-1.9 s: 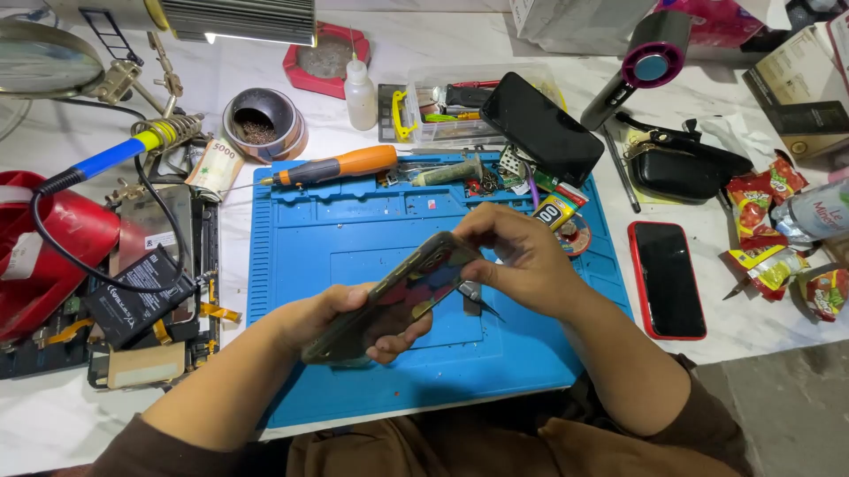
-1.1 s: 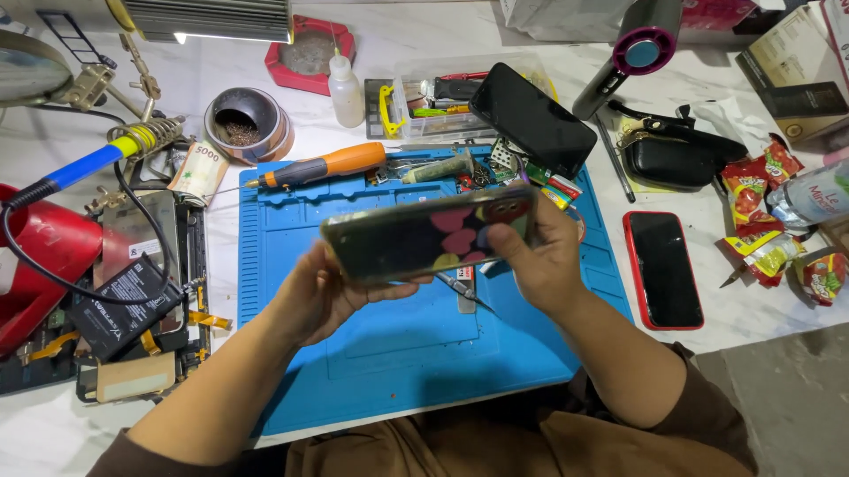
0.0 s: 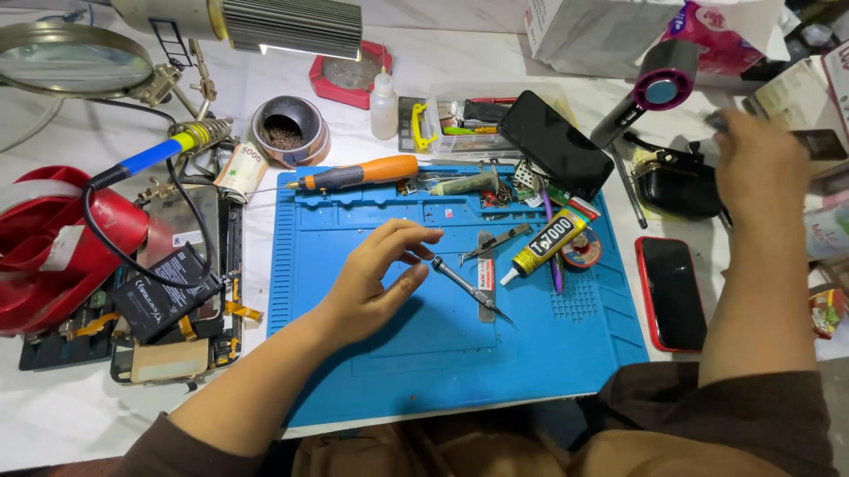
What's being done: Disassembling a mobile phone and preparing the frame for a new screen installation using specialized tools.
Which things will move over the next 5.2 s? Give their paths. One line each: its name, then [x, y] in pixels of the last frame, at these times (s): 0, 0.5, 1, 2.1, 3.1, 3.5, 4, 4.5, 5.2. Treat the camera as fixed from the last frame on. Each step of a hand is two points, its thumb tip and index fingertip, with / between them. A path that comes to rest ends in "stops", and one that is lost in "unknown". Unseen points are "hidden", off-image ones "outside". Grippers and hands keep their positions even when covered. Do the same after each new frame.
blue smartphone with cracked screen: [720, 123] [695, 149] [698, 142] [439, 298] [459, 253] [458, 252] [453, 297] [453, 297] [433, 305]
clear phone case with hearts: [720, 123] [695, 146] [697, 139] [469, 302] [459, 245] [457, 244] [477, 288] [477, 286] [455, 294]
left hand: [425, 265]/[441, 235] [428, 273]/[445, 245] [427, 276]/[445, 249] [434, 282]/[449, 247] [423, 245]/[409, 246] [420, 246]/[404, 251] [437, 285]/[425, 256] [453, 291]/[441, 259] [441, 280]/[408, 273]
right hand: [728, 135]/[727, 117] [691, 183]/[692, 147] [701, 182]/[704, 161] [477, 279]/[460, 204] [524, 257]/[562, 221] [513, 247]/[544, 234] [492, 283]/[437, 284] [482, 293]/[418, 273] [453, 316]/[447, 302]

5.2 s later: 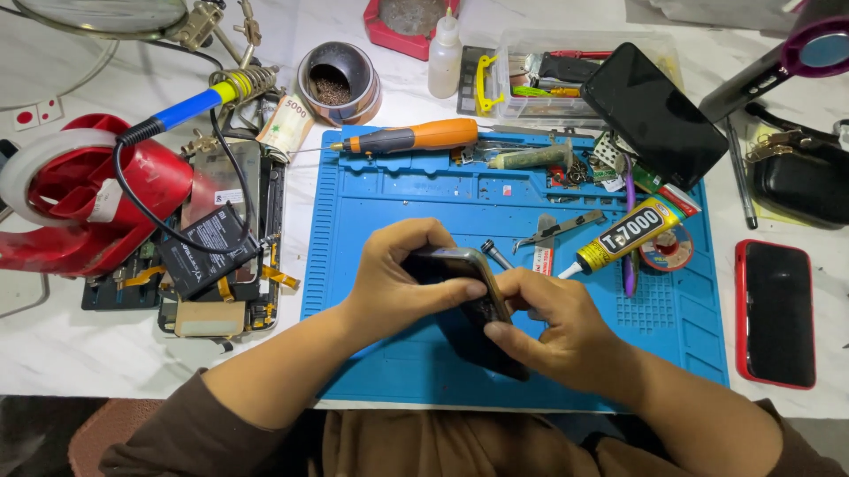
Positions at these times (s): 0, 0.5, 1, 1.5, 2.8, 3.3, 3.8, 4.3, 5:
blue smartphone with cracked screen: [470, 311] [467, 309] [467, 316] [470, 315] [460, 293] [462, 281] [464, 287] [470, 287] [471, 286]
clear phone case with hearts: [497, 302] [487, 304] [484, 307] [480, 308] [497, 283] [499, 281] [500, 287] stops
left hand: [483, 286]/[445, 272] [470, 281]/[436, 265] [463, 295]/[436, 272] [458, 300]/[437, 274] [478, 261]/[435, 196] [485, 297]/[442, 217] [487, 301]/[444, 222] [481, 303]/[458, 221] [482, 301]/[462, 219]
right hand: [492, 328]/[487, 307] [501, 297]/[481, 314] [504, 309]/[483, 321] [502, 328]/[481, 325] [499, 289]/[489, 299] [502, 298]/[492, 292] [502, 303]/[494, 306] [497, 317]/[489, 302] [495, 320]/[489, 300]

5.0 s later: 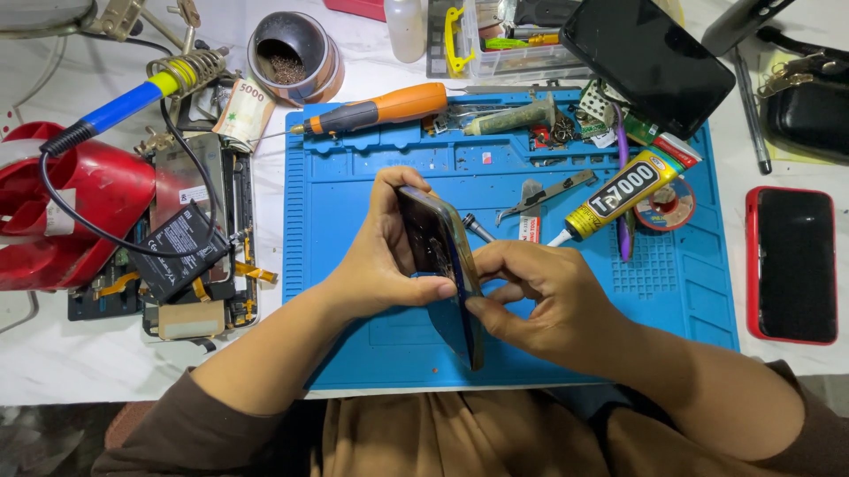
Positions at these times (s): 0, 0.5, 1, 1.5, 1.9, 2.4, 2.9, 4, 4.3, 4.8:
blue smartphone with cracked screen: [440, 269] [445, 267] [429, 261] [434, 279] [433, 322] [424, 339] [430, 297] [401, 252] [412, 268] [407, 255]
clear phone case with hearts: [467, 270] [470, 267] [466, 257] [461, 273] [459, 319] [458, 337] [458, 296] [429, 237] [441, 255] [437, 242]
left hand: [450, 286]/[426, 196] [457, 279]/[421, 193] [469, 284]/[400, 210] [460, 294]/[405, 215] [456, 330]/[459, 240] [459, 332]/[475, 254] [452, 295]/[452, 205] [439, 257]/[382, 188] [453, 284]/[404, 211] [442, 263]/[390, 193]
right hand: [469, 303]/[461, 282] [471, 297]/[463, 277] [492, 300]/[472, 281] [474, 312]/[464, 288] [472, 311]/[479, 274] [468, 299]/[465, 288] [469, 260]/[465, 267] [752, 254]/[847, 241] [751, 255]/[835, 224] [756, 259]/outside

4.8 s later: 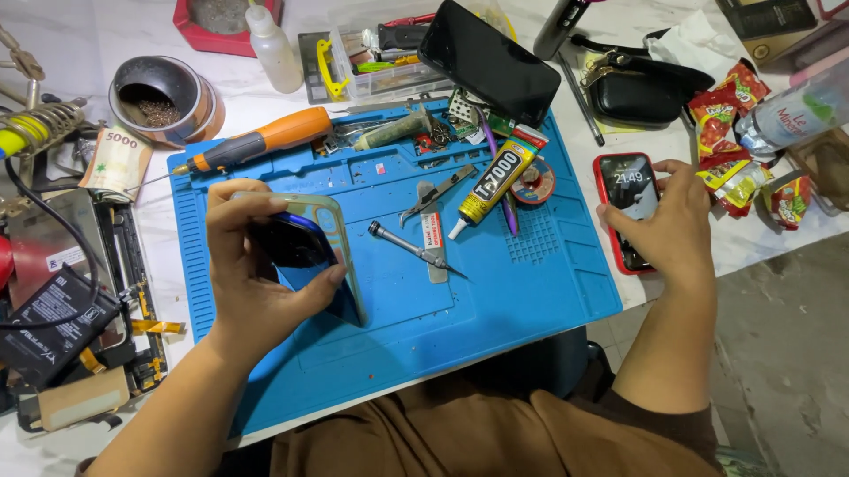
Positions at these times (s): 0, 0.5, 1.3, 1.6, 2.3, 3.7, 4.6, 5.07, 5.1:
blue smartphone with cracked screen: [302, 261] [309, 252] [303, 245] [301, 246] [291, 249] [273, 258] [283, 253] stops
clear phone case with hearts: [329, 244] [334, 240] [325, 233] [322, 232] [317, 233] [294, 247] [300, 240] stops
left hand: [339, 262]/[272, 205] [341, 257]/[273, 203] [329, 249]/[258, 194] [329, 247]/[255, 194] [322, 247]/[248, 199] [295, 259]/[217, 221] [300, 250]/[221, 214] stops
right hand: [605, 212]/[660, 170] [661, 208]/[684, 178] [659, 237]/[637, 221] [677, 226]/[649, 215] [689, 225]/[673, 211] [667, 208]/[645, 189] [656, 186]/[633, 161] [684, 209]/[648, 181] [684, 209]/[648, 182]

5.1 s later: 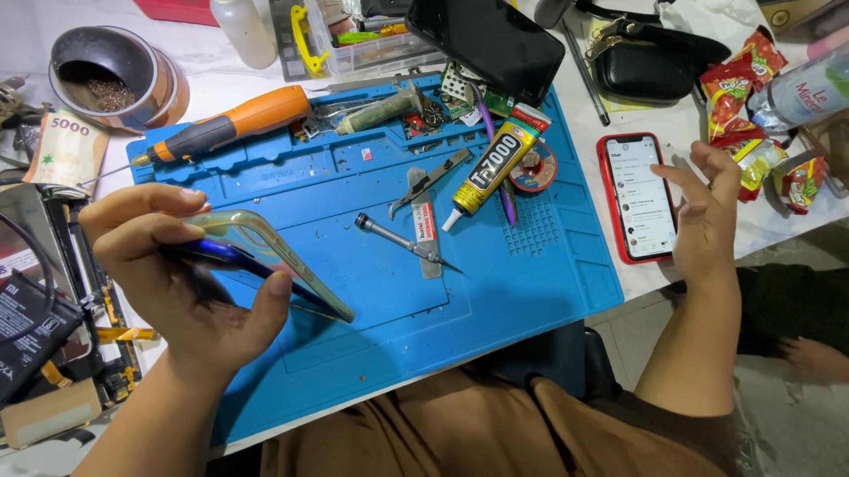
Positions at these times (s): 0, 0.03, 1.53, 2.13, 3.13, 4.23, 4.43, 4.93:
right hand: [698, 201]/[657, 167] [699, 201]/[658, 168] [690, 237]/[662, 193] [682, 231]/[656, 198] stops

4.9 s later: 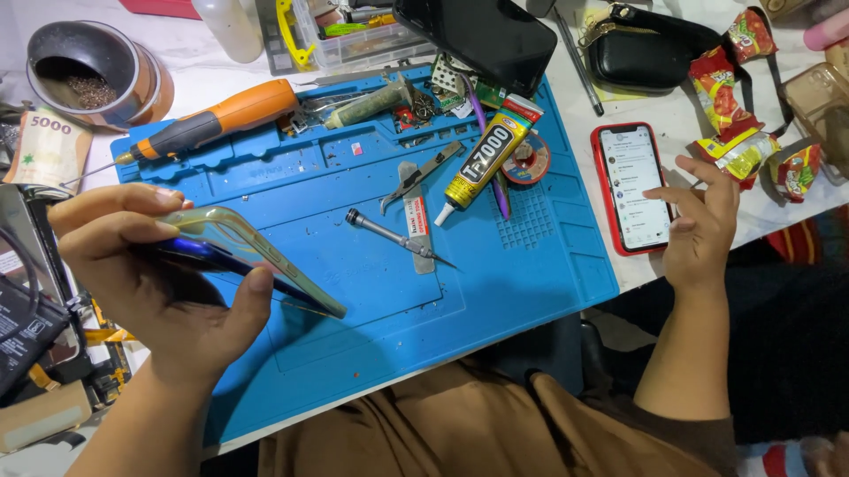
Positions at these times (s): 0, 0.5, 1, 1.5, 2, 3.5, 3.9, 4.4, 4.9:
clear phone case with hearts: [256, 252] [255, 256] [253, 255] [249, 259] [251, 268] [258, 267] stops
left hand: [258, 265]/[149, 228] [250, 269]/[147, 229] [251, 269]/[148, 228] [247, 271]/[152, 235] [251, 282]/[155, 241] [258, 282]/[160, 245] stops
right hand: [680, 220]/[654, 186] [680, 219]/[655, 177] [682, 219]/[652, 185] [704, 224]/[667, 216] [688, 215]/[659, 180] [639, 207]/[671, 164] [634, 220]/[672, 165] [671, 207]/[692, 169] [669, 198]/[679, 166]

